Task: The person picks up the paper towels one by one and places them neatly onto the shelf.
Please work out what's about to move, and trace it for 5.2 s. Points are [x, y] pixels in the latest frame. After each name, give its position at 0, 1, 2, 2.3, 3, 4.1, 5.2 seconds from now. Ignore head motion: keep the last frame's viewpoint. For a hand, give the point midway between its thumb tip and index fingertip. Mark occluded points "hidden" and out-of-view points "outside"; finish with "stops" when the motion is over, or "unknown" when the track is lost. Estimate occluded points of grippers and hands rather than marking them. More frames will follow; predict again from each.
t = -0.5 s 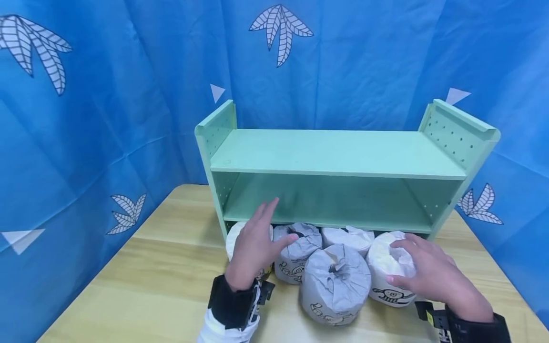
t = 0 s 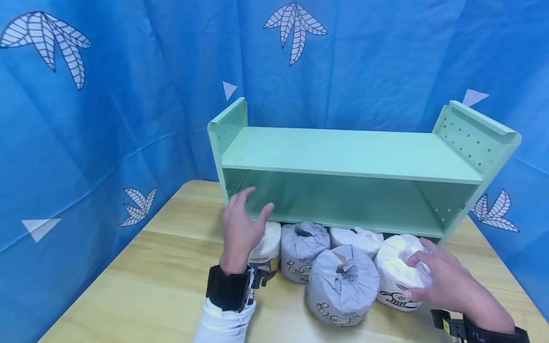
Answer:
white wrapped paper roll with cartoon print: [403, 272] [402, 274] [407, 275] [412, 272] [419, 265] [424, 260] [425, 254]
left hand: [256, 195] [220, 190] stops
right hand: [402, 283] [400, 287] [407, 282] [413, 281] [418, 273] [422, 268] [423, 265]

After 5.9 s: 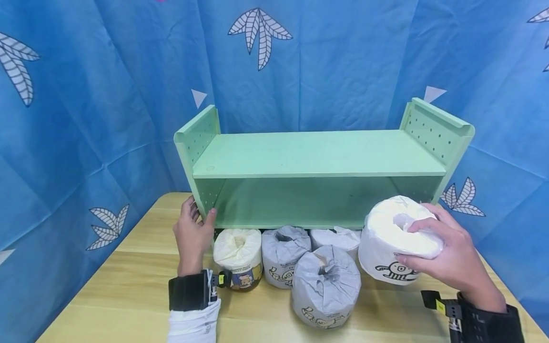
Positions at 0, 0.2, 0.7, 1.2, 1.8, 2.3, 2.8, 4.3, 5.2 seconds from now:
white wrapped paper roll with cartoon print: [398, 241] [397, 239] [396, 236] [392, 233] [390, 229] [385, 224] [380, 220] [370, 208] [363, 205]
right hand: [399, 250] [399, 249] [397, 246] [391, 241] [392, 239] [387, 233] [382, 226] [374, 207] [367, 199]

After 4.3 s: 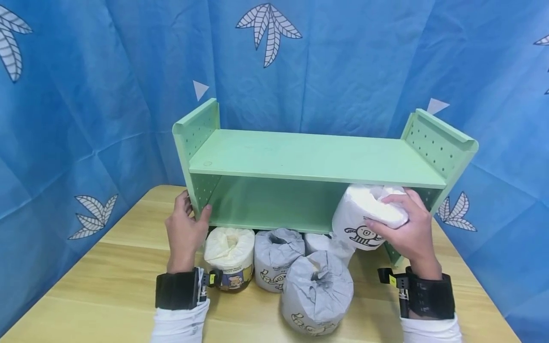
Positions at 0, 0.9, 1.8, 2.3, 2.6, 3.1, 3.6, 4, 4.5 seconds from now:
white wrapped paper roll with cartoon print: [367, 215] [360, 211] [352, 207] [346, 205] stops
right hand: [371, 214] [364, 206] [354, 200] [348, 194] [346, 192] [347, 189] [354, 193] [354, 198] [359, 211]

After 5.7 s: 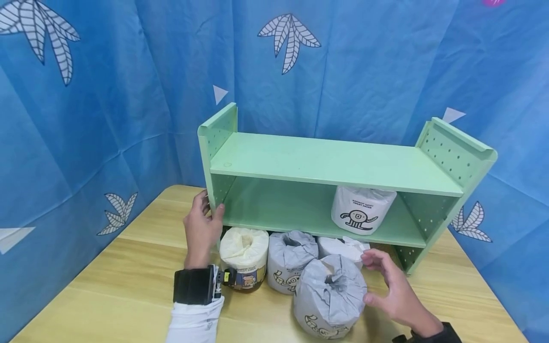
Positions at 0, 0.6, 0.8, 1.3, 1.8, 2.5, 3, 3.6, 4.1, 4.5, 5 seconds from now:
right hand: [356, 273] [348, 284] [348, 287] [340, 293] [338, 295] [341, 298] [343, 296] [345, 294] [346, 291] stops

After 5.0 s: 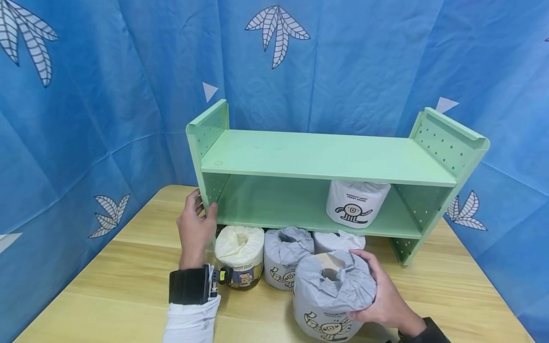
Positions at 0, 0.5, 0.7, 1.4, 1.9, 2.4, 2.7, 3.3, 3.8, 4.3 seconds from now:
gray wrapped paper roll with cartoon print: [334, 296] [334, 293] [334, 292] [333, 287] [332, 284] [334, 276] [335, 272] [338, 260] [338, 252] [340, 241]
right hand: [345, 284] [347, 280] [348, 280] [348, 273] [348, 268] [350, 261] [351, 258] [355, 247] [355, 240] [356, 227]

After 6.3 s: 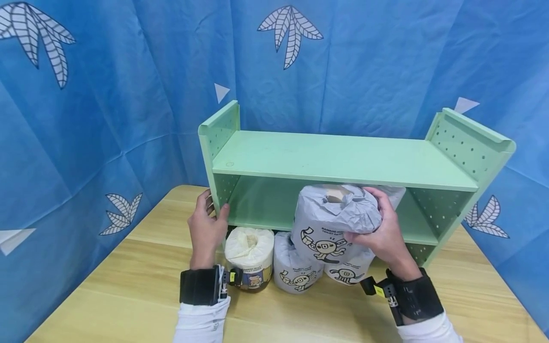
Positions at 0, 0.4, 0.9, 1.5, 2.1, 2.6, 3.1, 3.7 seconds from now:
gray wrapped paper roll with cartoon print: [335, 223] [330, 219] [318, 218] [317, 213] [321, 215] [329, 215] [329, 213] [324, 211]
right hand: [349, 212] [344, 208] [333, 207] [330, 203] [334, 205] [343, 205] [341, 201] [336, 198]

